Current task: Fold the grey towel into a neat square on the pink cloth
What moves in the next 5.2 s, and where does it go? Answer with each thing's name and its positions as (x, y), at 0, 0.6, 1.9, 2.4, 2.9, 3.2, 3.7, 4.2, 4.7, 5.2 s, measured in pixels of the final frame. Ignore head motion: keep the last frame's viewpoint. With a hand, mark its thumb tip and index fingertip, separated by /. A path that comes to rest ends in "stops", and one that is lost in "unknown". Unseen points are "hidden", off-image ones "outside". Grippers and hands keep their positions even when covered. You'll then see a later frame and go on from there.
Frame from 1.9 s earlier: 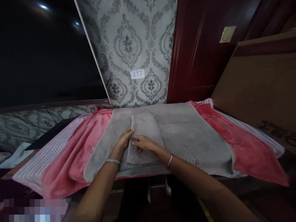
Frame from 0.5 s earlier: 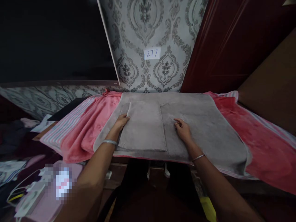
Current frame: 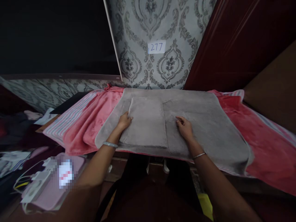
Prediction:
left hand: (133, 118)/(132, 112) (143, 124)/(140, 114) (143, 125)/(141, 118) (143, 111)/(141, 105) (143, 112)/(140, 106) (144, 108)/(143, 103) (143, 105)/(140, 101) (139, 117)/(137, 109) (135, 122)/(136, 114) (135, 122)/(136, 114)
right hand: (177, 120)/(175, 118) (161, 120)/(161, 111) (152, 122)/(149, 119) (147, 116)/(147, 108) (146, 106)/(147, 100) (146, 108)/(147, 102) (146, 108)/(147, 102) (146, 108)/(147, 102) (140, 125)/(137, 117) (150, 153)/(141, 141)

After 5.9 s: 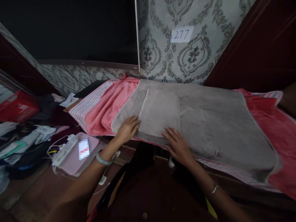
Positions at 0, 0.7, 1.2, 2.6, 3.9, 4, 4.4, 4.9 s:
folded grey towel: (160, 112) (161, 110) (161, 107) (179, 114) (178, 116) (178, 114) (179, 113) (178, 119)
left hand: (138, 126)/(141, 121) (161, 137)/(164, 122) (153, 125)/(160, 118) (156, 91)/(153, 91) (154, 107)/(150, 107) (154, 108)/(150, 108) (153, 108)/(150, 104) (167, 98)/(165, 90)
right hand: (167, 144)/(162, 132) (179, 127)/(177, 121) (177, 124)/(174, 121) (214, 110)/(206, 114) (206, 115)/(203, 114) (206, 117)/(202, 115) (207, 118)/(209, 111) (201, 101)/(203, 93)

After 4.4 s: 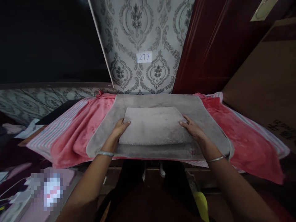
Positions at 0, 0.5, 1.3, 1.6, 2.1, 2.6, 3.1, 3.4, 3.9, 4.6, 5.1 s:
left hand: (132, 123)/(129, 119) (142, 112)/(140, 104) (144, 116)/(142, 111) (128, 118)/(126, 114) (154, 135)/(153, 125) (138, 137)/(135, 127) (152, 136)/(151, 127) (169, 143)/(167, 131) (148, 141)/(144, 129) (154, 119)/(153, 112) (147, 118)/(145, 112)
right hand: (178, 123)/(179, 117) (171, 110)/(171, 102) (160, 116)/(160, 112) (160, 116)/(160, 111) (165, 133)/(165, 124) (165, 134)/(166, 126) (178, 129)/(176, 121) (176, 135)/(174, 127) (176, 135)/(174, 127) (163, 116)/(164, 108) (161, 120)/(161, 113)

